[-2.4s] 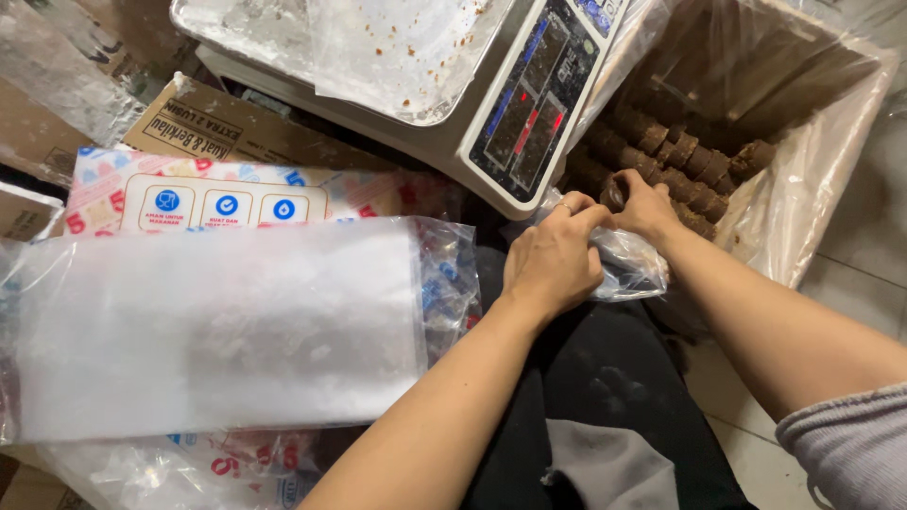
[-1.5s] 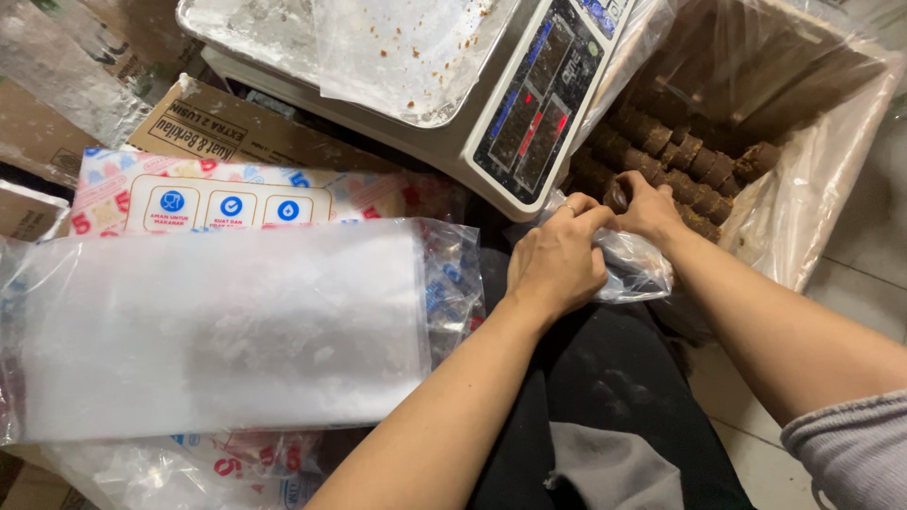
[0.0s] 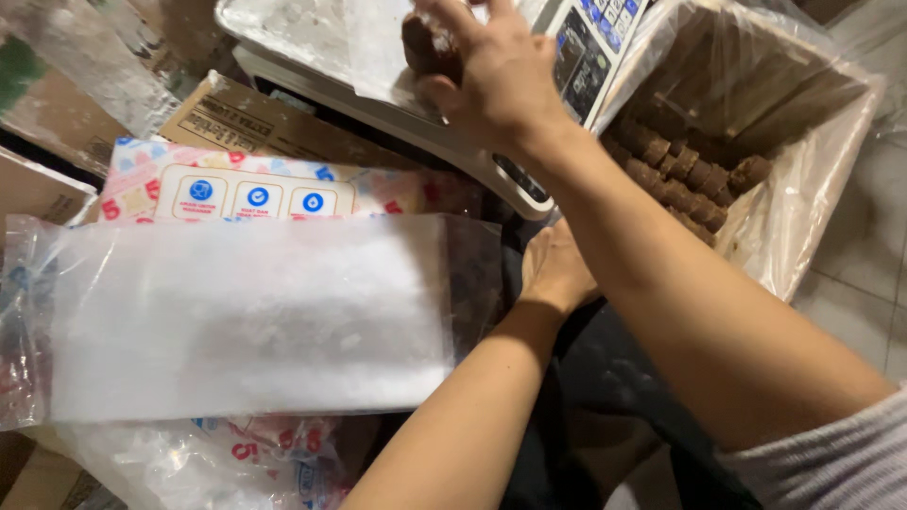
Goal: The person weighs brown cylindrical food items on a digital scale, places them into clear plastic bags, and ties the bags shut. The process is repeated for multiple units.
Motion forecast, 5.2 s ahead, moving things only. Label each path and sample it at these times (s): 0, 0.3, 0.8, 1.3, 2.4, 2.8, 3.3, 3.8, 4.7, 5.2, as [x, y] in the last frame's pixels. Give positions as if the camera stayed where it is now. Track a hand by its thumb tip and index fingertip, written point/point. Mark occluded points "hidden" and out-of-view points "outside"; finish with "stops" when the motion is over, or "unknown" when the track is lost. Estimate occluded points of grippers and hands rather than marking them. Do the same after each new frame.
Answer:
brown sugar disc: hidden hidden hidden hidden [454, 11] [438, 31] stops
clear plastic bag: hidden [636, 262] [638, 258] [636, 257] [628, 246] [634, 243] [639, 239] [639, 239] [632, 228] [636, 231]
left hand: [616, 246]/[594, 231] [599, 246]/[617, 229] [600, 242]/[618, 226] [600, 238]/[617, 222] [587, 218]/[579, 199] [589, 216]/[585, 200] [594, 211]/[601, 205] [595, 210]/[605, 207] [591, 199]/[602, 196] [591, 202]/[601, 199]
right hand: [433, 84]/outside [663, 73]/[672, 51] [675, 244]/[688, 235] [670, 250]/[684, 245] outside [614, 27]/[624, 21] [686, 203]/[710, 174] [739, 184]/[749, 171] [617, 94]/[628, 74] [620, 140]/[662, 83]

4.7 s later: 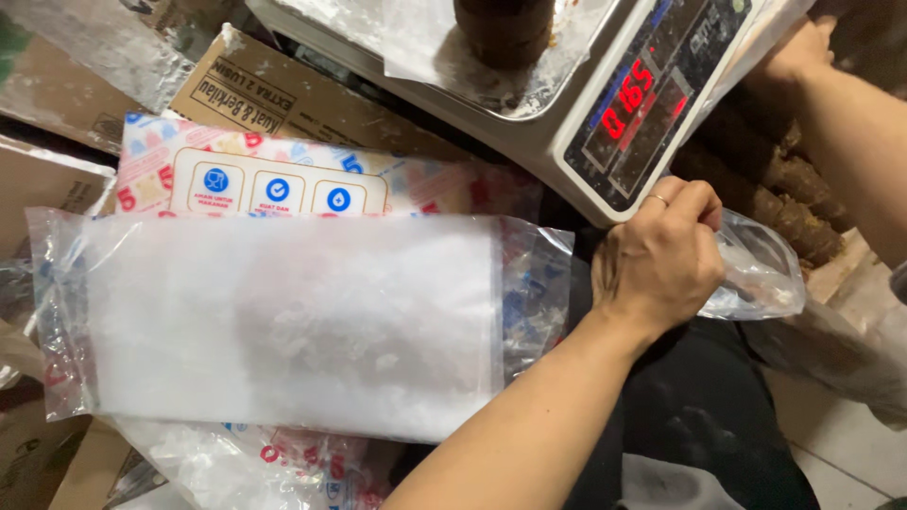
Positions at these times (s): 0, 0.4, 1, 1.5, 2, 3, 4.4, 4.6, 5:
clear plastic bag: [751, 269] [754, 273] [741, 276] [733, 287] [741, 287] [731, 284] [739, 283] stops
left hand: [696, 223]/[711, 219] [695, 225]/[708, 222] [688, 242]/[704, 249] [667, 260]/[690, 266] [674, 255]/[703, 256] [679, 253]/[702, 254] stops
right hand: [731, 53]/[749, 24] [725, 113]/[798, 39] outside unknown

